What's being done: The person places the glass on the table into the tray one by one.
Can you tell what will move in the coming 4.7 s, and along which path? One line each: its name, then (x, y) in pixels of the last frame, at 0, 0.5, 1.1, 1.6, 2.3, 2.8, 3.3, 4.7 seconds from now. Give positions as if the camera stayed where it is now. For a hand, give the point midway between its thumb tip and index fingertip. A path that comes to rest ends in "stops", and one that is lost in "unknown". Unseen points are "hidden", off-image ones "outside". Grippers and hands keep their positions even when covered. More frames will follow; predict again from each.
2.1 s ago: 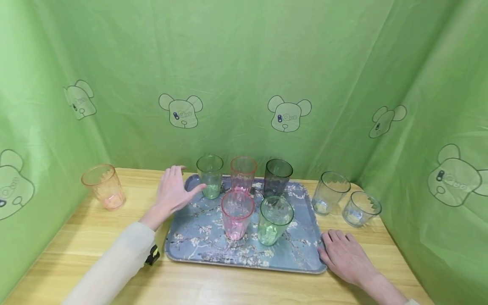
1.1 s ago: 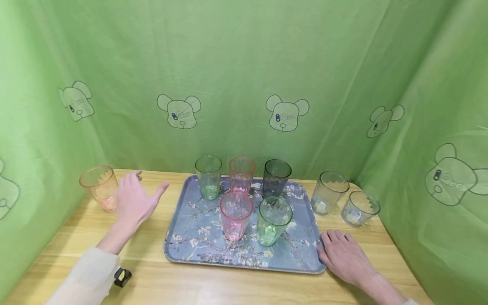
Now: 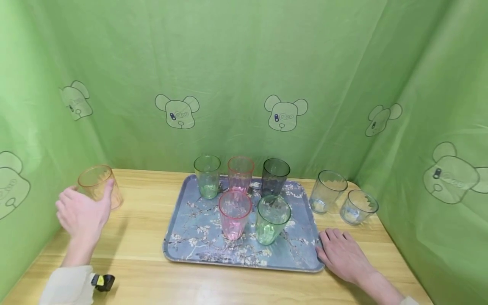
pink transparent glass: (100, 187) (100, 187) (100, 187) (100, 186) (101, 187) (103, 185) (109, 186) (139, 189)
left hand: (107, 185) (108, 190) (111, 188) (111, 186) (112, 187) (115, 186) (121, 186) (151, 190)

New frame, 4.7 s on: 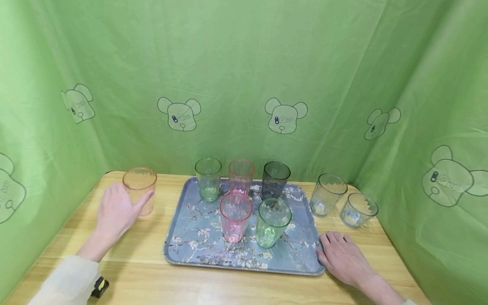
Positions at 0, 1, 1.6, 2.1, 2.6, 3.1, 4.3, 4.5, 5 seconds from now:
pink transparent glass: (140, 191) (170, 200) (186, 208) (196, 210) (200, 212) stops
left hand: (152, 192) (180, 198) (196, 207) (207, 209) (210, 209) (211, 209) (199, 222) (192, 228) (186, 235)

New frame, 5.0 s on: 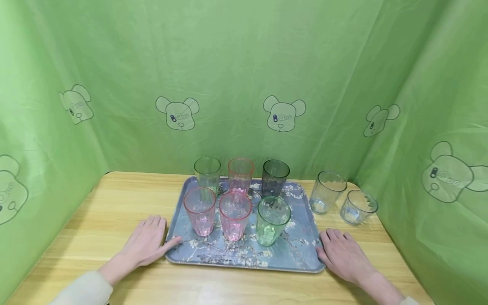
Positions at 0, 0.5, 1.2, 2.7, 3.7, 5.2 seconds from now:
right hand: (330, 243) (330, 243) (332, 223) (351, 190) (346, 187) (339, 186)

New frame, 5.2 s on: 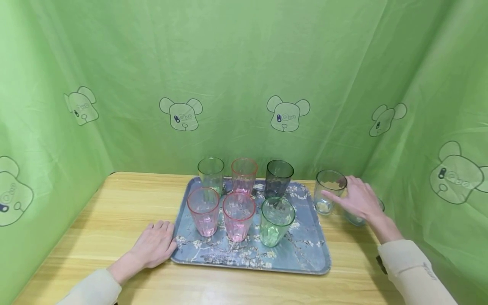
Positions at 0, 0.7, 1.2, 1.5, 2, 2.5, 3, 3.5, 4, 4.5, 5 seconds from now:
tall pale blue glass: (329, 191) (324, 189) (322, 184) (318, 182) (313, 183) (308, 183) stops
right hand: (344, 186) (340, 181) (337, 178) (334, 176) (328, 177) (323, 177) (321, 178) (324, 178) (326, 178) (336, 182) (351, 190)

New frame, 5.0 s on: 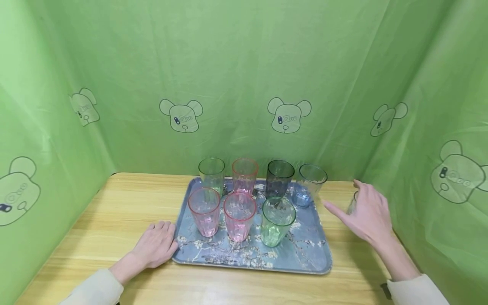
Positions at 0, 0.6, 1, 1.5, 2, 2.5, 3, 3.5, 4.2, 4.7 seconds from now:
right hand: (352, 190) (379, 203) (383, 208) (382, 211) (381, 214) (378, 215) (380, 213) (382, 212) (375, 210) (369, 207)

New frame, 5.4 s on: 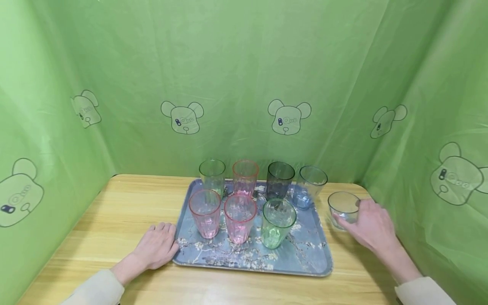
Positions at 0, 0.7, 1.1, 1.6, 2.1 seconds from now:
short pale blue glass: (343, 211) (330, 216) (325, 221) (316, 223) (313, 225)
right hand: (357, 210) (345, 219) (340, 222) (333, 224) (328, 226)

